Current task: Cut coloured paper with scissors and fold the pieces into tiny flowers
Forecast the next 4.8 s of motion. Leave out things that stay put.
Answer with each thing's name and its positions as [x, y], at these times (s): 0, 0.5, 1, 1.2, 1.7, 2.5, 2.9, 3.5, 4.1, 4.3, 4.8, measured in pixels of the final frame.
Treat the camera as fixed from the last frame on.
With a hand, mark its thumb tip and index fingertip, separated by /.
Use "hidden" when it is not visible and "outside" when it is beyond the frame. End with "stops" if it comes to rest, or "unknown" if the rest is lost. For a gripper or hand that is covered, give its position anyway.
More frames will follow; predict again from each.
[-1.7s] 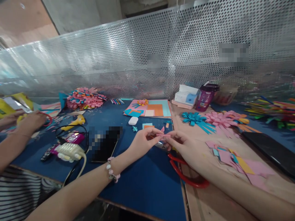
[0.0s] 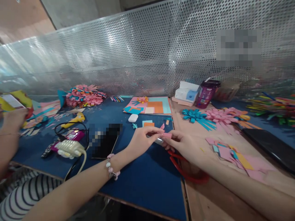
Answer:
left hand: [161, 134]/[164, 132] [161, 134]/[163, 131] [161, 134]/[164, 131] [161, 134]/[163, 131] [161, 134]/[163, 132] [161, 134]/[162, 123] [162, 135]/[161, 120] [163, 137]/[167, 131] [162, 134]/[165, 131] [163, 135]/[167, 133] [162, 135]/[164, 134]
right hand: [163, 137]/[165, 143] [163, 135]/[165, 142] [163, 135]/[166, 142] [163, 136]/[166, 142] [163, 135]/[167, 142] [162, 138]/[161, 143] [162, 138]/[163, 142] [162, 140]/[166, 145] [162, 140]/[161, 144] [161, 142]/[162, 147] [165, 133]/[168, 146]

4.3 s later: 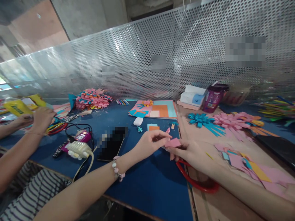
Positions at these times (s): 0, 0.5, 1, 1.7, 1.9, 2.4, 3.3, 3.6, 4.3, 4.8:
small pink folded paper piece: [173, 143] [172, 137] [170, 141] [169, 137] [170, 138] [171, 138] [168, 139] [168, 137] [164, 137] [165, 137]
left hand: [169, 139]/[173, 138] [168, 139]/[170, 139] [168, 140]/[169, 142] [167, 137]/[169, 140] [169, 139]/[171, 138] [172, 145]/[172, 138] [162, 137]/[167, 137] [164, 139]/[168, 139] [164, 137]/[167, 137] [167, 137]/[169, 138]
right hand: [167, 147]/[168, 152] [171, 138]/[174, 151] [171, 140]/[173, 151] [174, 137]/[174, 145] [173, 137]/[172, 145] [172, 139]/[172, 148] [173, 140]/[173, 145] [172, 142]/[173, 146] [173, 144]/[167, 140] [173, 142]/[169, 140]

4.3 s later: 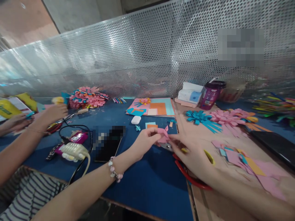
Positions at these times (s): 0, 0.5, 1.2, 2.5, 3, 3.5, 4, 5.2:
small pink folded paper piece: [163, 135] [164, 136] [165, 135] [167, 137] [168, 138] [168, 137] [172, 136] [169, 140]
left hand: [163, 135]/[166, 136] [166, 136]/[167, 136] [166, 136]/[162, 133] [166, 140]/[167, 136] [167, 141]/[168, 136] [167, 140]/[169, 136] [167, 140]/[169, 128] [166, 142]/[169, 133]
right hand: [171, 142]/[166, 138] [171, 140]/[167, 138] [170, 139]/[168, 139] [171, 137]/[170, 141] [172, 137]/[170, 141] [172, 136]/[170, 141] [172, 136]/[170, 143] [170, 138]/[172, 145]

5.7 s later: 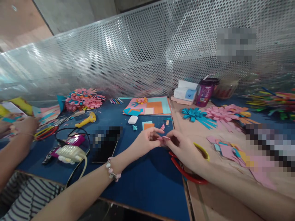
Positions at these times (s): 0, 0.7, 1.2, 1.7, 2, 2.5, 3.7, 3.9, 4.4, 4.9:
small pink folded paper piece: [164, 139] [166, 139] [166, 139] [167, 140] [166, 138] [168, 135] [161, 130] [160, 130] [160, 130] [158, 127]
left hand: [163, 142]/[165, 133] [168, 145]/[166, 131] [168, 143]/[164, 128] [169, 144]/[166, 128] [168, 142]/[164, 127] [168, 142]/[167, 129] [158, 129]/[161, 127] [158, 128]/[160, 126] [157, 128]/[159, 126] [156, 126]/[158, 125]
right hand: [165, 137]/[166, 142] [168, 139]/[166, 142] [168, 138]/[166, 140] [169, 139]/[166, 142] [168, 137]/[165, 139] [170, 134]/[167, 137] outside outside/[293, 151] [249, 149]/[236, 142] [158, 129]/[157, 130]

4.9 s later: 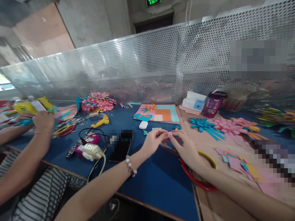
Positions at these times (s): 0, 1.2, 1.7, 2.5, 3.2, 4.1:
left hand: [168, 134]/[169, 133] [170, 137]/[171, 135] [170, 137]/[170, 137] [168, 135]/[169, 136] [170, 138]/[170, 133] [173, 144]/[173, 139]
right hand: [170, 136]/[169, 137] [172, 137]/[171, 137] [171, 139]/[171, 138] [172, 143]/[167, 139] [173, 137]/[170, 136] [173, 139]/[172, 142]

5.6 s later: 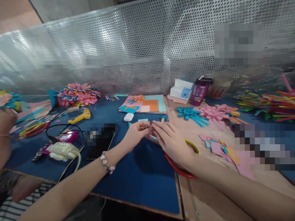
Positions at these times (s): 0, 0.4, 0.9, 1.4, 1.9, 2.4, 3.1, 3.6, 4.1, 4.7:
right hand: [158, 133]/[150, 125] [159, 134]/[152, 126] [158, 130]/[158, 131] [158, 132]/[157, 131] [158, 134]/[153, 131] [158, 136]/[153, 132] [156, 129]/[157, 131] [157, 128]/[157, 132] [156, 128]/[157, 133] [158, 128]/[156, 129]

